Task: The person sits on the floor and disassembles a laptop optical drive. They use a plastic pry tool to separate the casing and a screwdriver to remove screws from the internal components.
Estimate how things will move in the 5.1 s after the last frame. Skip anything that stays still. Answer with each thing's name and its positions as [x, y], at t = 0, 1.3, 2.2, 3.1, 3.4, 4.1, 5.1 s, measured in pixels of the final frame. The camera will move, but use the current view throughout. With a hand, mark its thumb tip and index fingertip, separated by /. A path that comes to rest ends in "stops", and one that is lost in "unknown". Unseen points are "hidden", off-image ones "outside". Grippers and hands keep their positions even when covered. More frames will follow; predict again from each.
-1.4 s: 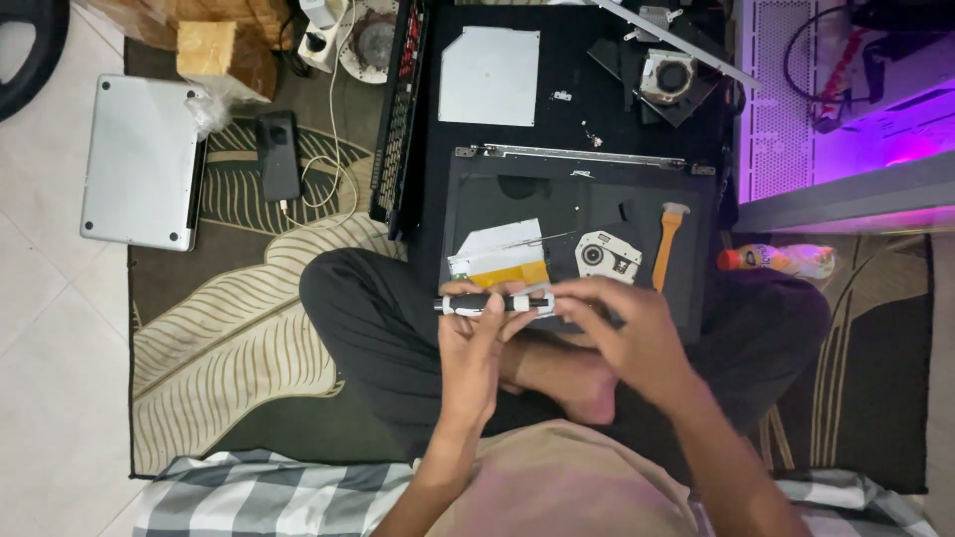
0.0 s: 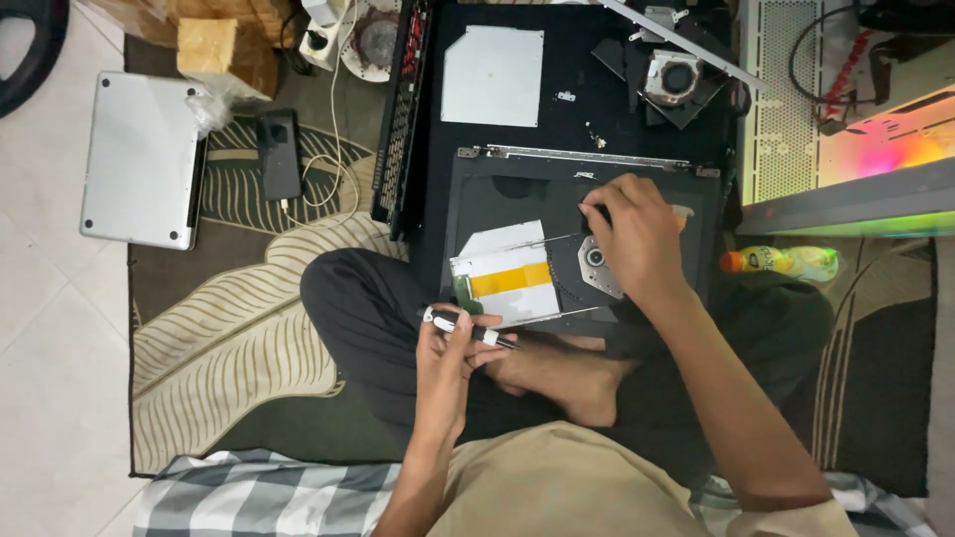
black and white screwdriver: [467, 328] [435, 339] [479, 274] [485, 278] [484, 280] [482, 278] [464, 284]
left hand: [461, 313]/[461, 310] [435, 322]/[442, 326] [489, 272]/[481, 263] [489, 273]/[487, 265] [488, 273]/[485, 268] [487, 271]/[485, 268] [472, 277]/[469, 268]
right hand: [585, 209]/[591, 207] [594, 100]/[588, 107] [723, 186]/[743, 175] [711, 187]/[729, 184] [709, 187]/[713, 195] [713, 181]/[720, 188] [745, 212]/[750, 198]

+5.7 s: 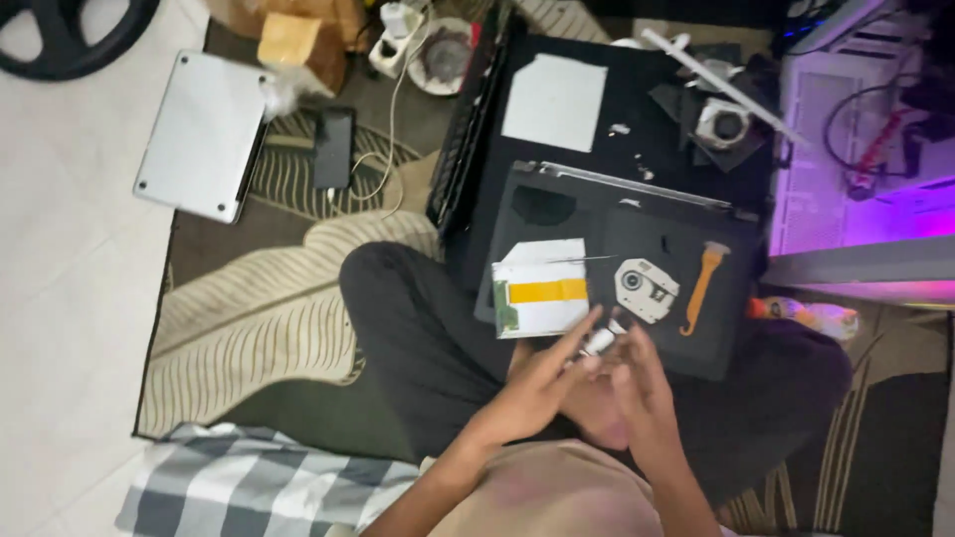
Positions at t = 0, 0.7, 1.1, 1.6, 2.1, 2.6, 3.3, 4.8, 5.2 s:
black and white screwdriver: [600, 342] [571, 291] [534, 255] [530, 258] [494, 274] [501, 271] [497, 265] [496, 258] [502, 255]
left hand: [593, 360]/[602, 311] [521, 333]/[509, 334] [507, 302]/[479, 252] stops
right hand: [620, 369]/[626, 330] [551, 304]/[618, 253] [520, 266]/[563, 223] [517, 270]/[555, 230] [489, 283]/[486, 260] [496, 280]/[503, 251] [485, 285]/[491, 241] [497, 278]/[494, 233] [506, 274]/[503, 230]

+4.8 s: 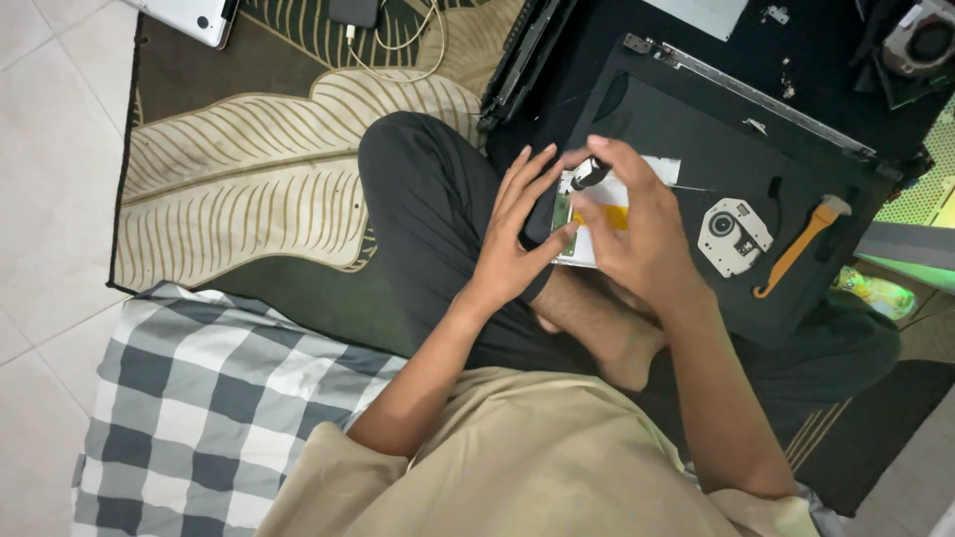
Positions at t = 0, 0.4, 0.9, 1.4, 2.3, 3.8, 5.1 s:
black and white screwdriver: [588, 175] [596, 171] [622, 168] [758, 248] [855, 316] [641, 245] [601, 253]
left hand: [576, 226]/[565, 163] [576, 228]/[563, 165] [578, 226]/[564, 162] [619, 271]/[616, 247] [829, 55]/[793, 61] [599, 292]/[593, 198] [592, 267]/[586, 183]
right hand: [579, 199]/[598, 140] [590, 197]/[612, 138] [597, 185]/[664, 124] [708, 252]/[845, 218] [820, 313]/[935, 316] [623, 261]/[707, 229] [574, 258]/[623, 233]

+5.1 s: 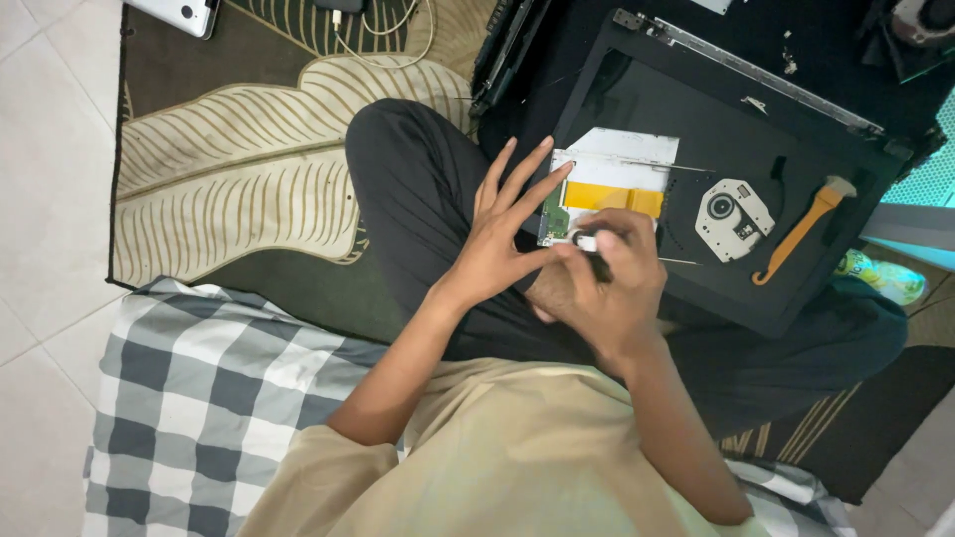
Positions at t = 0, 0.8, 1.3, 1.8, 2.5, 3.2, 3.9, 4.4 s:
black and white screwdriver: [586, 240] [598, 233] [610, 229] [579, 234] [590, 237] [586, 233] [592, 233] [600, 228]
right hand: [561, 245]/[608, 220] [576, 238]/[592, 221] [588, 241]/[645, 211] [575, 250]/[574, 227] [555, 257]/[589, 233] [558, 257]/[595, 224] [575, 234]/[582, 232] [585, 242]/[620, 213]

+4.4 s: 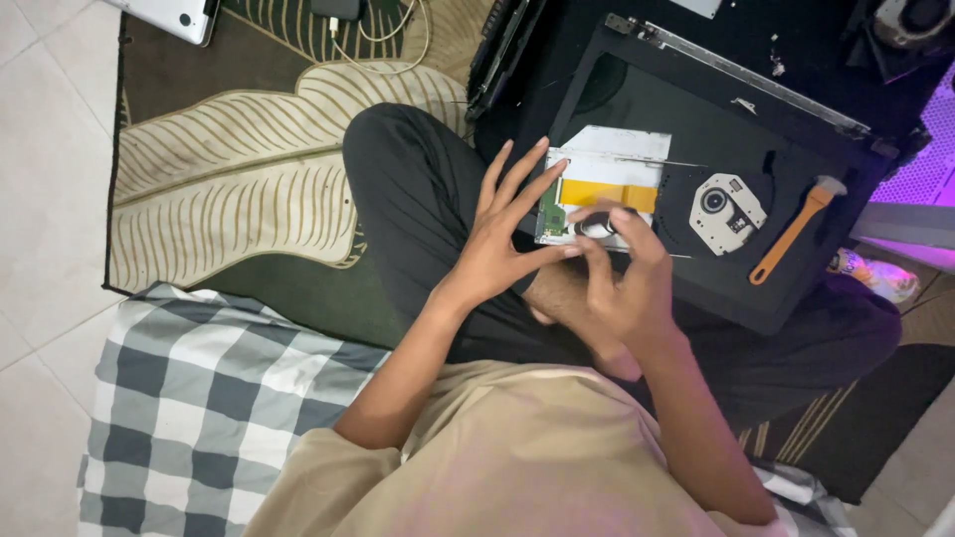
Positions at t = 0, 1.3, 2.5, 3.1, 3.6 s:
black and white screwdriver: [595, 225] [738, 230] [845, 317] [670, 255] [568, 207]
left hand: [580, 252]/[566, 166] [621, 257]/[615, 234] outside [609, 260]/[601, 153] [567, 256]/[543, 134]
right hand: [581, 239]/[615, 209] [693, 236]/[833, 201] [808, 312]/[922, 316] [641, 256]/[681, 192] [545, 223]/[560, 169]

